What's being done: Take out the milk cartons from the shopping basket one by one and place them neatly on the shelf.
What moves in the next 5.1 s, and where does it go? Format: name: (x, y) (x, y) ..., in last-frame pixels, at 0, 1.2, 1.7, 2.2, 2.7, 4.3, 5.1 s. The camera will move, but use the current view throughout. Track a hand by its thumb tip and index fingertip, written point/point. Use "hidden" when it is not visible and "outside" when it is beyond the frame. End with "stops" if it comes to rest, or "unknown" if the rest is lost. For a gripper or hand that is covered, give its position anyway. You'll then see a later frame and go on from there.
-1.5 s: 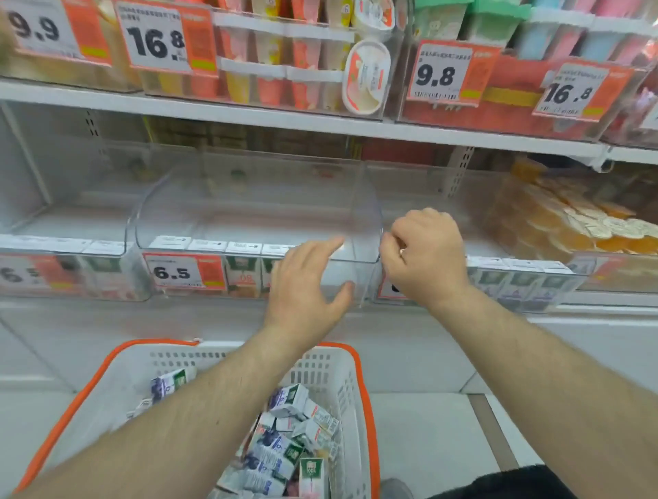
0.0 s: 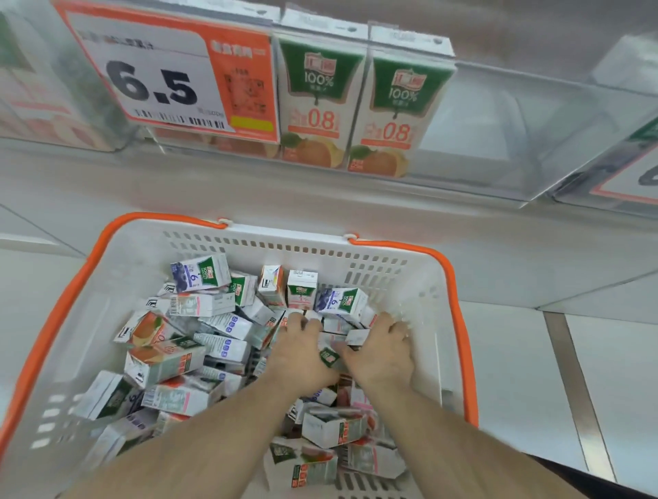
orange juice carton: hidden (420, 318) (324, 263) (252, 41) hidden (476, 101) (476, 101)
blueberry juice carton: hidden (183, 399) (89, 487) outside outside (149, 173) hidden
left hand: (337, 368)/(320, 326) (315, 262)/(331, 267) (321, 333)/(351, 265) (264, 138)/(196, 18) (252, 119)/outside outside/(225, 55) unknown
right hand: (336, 343)/(381, 320) (422, 225)/(425, 247) (316, 112)/(278, 14) (271, 16)/outside unknown

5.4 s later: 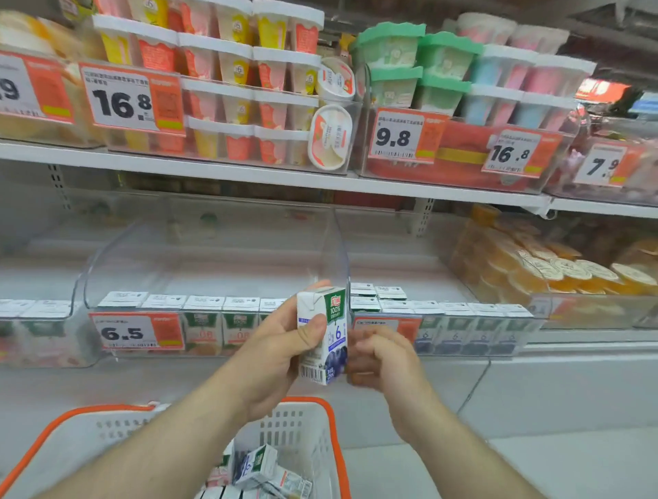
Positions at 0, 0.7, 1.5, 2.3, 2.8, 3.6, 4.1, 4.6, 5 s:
blueberry juice carton: (323, 335) (378, 342) (429, 271) (416, 296) stops
pink peach juice carton: (222, 466) hidden hidden hidden hidden (222, 459) (214, 457) (218, 449) (227, 404)
blueberry juice carton: (256, 465) (256, 465) (256, 465) (256, 465) (256, 465) (256, 465) (255, 464) (257, 439) (294, 376)
left hand: (331, 320)/(339, 297) (348, 286)/(387, 302) (366, 294)/(350, 257) (366, 297)/(352, 260) (318, 374)/(308, 320) (205, 471)/(212, 443) (211, 470)/(227, 434) (212, 427)/(205, 418) (220, 370)/(232, 372)
right hand: (357, 349)/(338, 338) (357, 342)/(370, 288) (428, 250)/(435, 252) (392, 264)/(398, 276) (335, 341)/(342, 347) (270, 472)/(283, 451) (251, 466)/(267, 458) (250, 436)/(260, 423) (288, 375)/(288, 357)

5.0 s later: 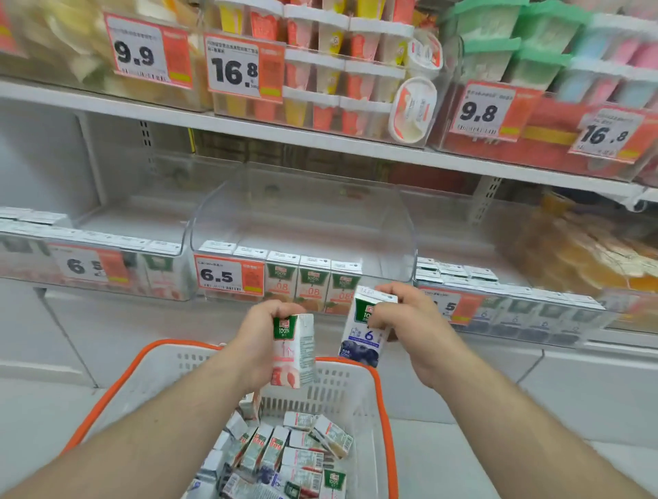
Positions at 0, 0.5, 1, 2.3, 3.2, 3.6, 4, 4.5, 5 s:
pink peach juice carton: (293, 350) (364, 337) hidden hidden (299, 332) (217, 283) (117, 218) (95, 212) (74, 225)
blueberry juice carton: (367, 326) (410, 307) (451, 285) (506, 276) stops
left hand: (297, 315)/(308, 318) (399, 342)/(396, 320) (448, 299)/(433, 282) (418, 296)/(417, 236) (300, 314)/(299, 306) (216, 318)/(233, 267) (138, 255)/(123, 189) (54, 237)/(33, 244) (59, 234)/(10, 250)
right hand: (363, 322)/(363, 308) (426, 305)/(405, 287) (468, 269)/(454, 267) (495, 250)/(497, 260) (313, 324)/(322, 322) (231, 292)/(232, 283) (94, 193)/(106, 212) (87, 195)/(100, 206) (64, 214)/(82, 228)

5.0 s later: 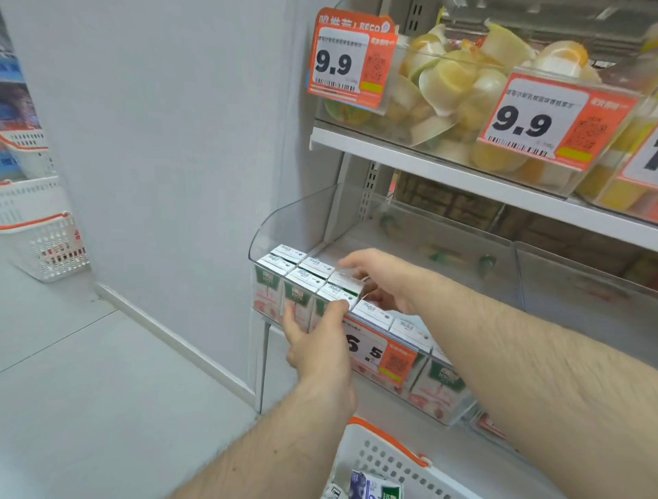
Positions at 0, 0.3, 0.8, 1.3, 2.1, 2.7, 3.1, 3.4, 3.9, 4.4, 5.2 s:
left hand: (346, 300)/(287, 295) (349, 301)/(290, 297) (356, 303)/(295, 303) outside/(473, 487) outside outside outside outside outside outside outside
right hand: (339, 268)/(349, 287) (350, 281)/(350, 297) (377, 274)/(382, 281) (510, 463)/(497, 471) outside outside outside outside outside outside outside

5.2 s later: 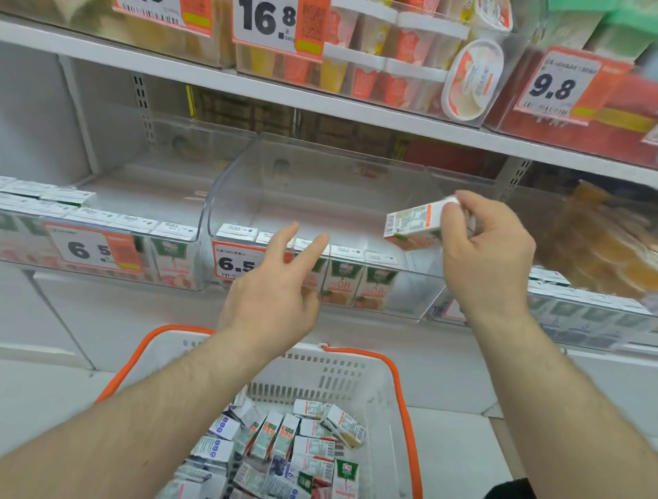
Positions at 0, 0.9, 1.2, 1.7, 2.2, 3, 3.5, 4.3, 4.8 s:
orange juice carton: (425, 224) (405, 293) (404, 297) (412, 286) stops
orange juice carton: hidden hidden hidden (266, 325) (290, 306) (265, 272) (259, 206) (249, 224) (247, 226)
left hand: (314, 287)/(323, 232) (293, 300)/(314, 237) (301, 294)/(314, 232) (271, 260)/(288, 277) (290, 330)/(303, 311) (260, 295)/(270, 233) (219, 254)/(222, 199) (233, 270)/(226, 231) (217, 251)/(223, 230)
right hand: (457, 203)/(445, 199) (411, 250)/(416, 274) (396, 234)/(411, 279) (275, 325)/(274, 315) (290, 297)/(257, 313) (256, 254)/(261, 258) (253, 175)/(270, 193) (253, 221)/(247, 238) (248, 211)/(255, 237)

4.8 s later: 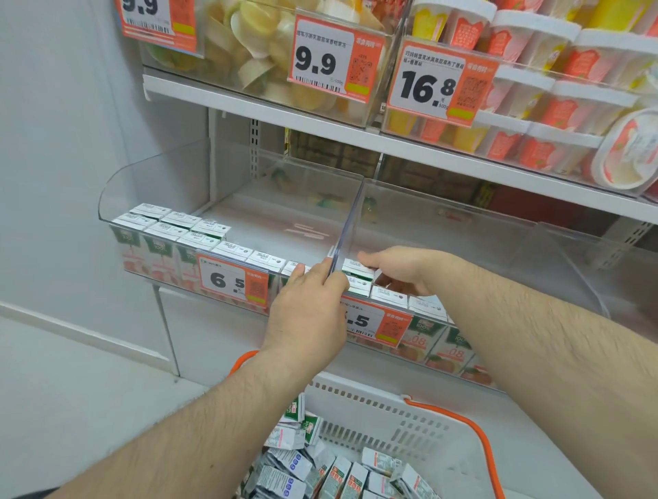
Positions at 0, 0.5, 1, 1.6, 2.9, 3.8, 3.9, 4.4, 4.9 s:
pink peach juice carton: hidden hidden hidden hidden (284, 486) (338, 410) (337, 424) (360, 429) (481, 446)
blueberry juice carton: hidden hidden hidden hidden outside (431, 371) (431, 369) (424, 355) (543, 364)
left hand: (341, 297)/(346, 277) (340, 296)/(344, 276) (338, 307)/(344, 274) (339, 317)/(345, 277) (307, 467)/(294, 478) (358, 378)/(373, 366) (384, 378)/(391, 384) (414, 381)/(417, 347) (503, 385)/(538, 350)
right hand: (359, 256)/(361, 281) (449, 334)/(443, 328) (454, 324)/(440, 317) (452, 323)/(441, 315) (359, 488)/outside (433, 382)/(424, 350) (421, 397)/(428, 321) (429, 395)/(466, 298) (524, 372)/(553, 336)

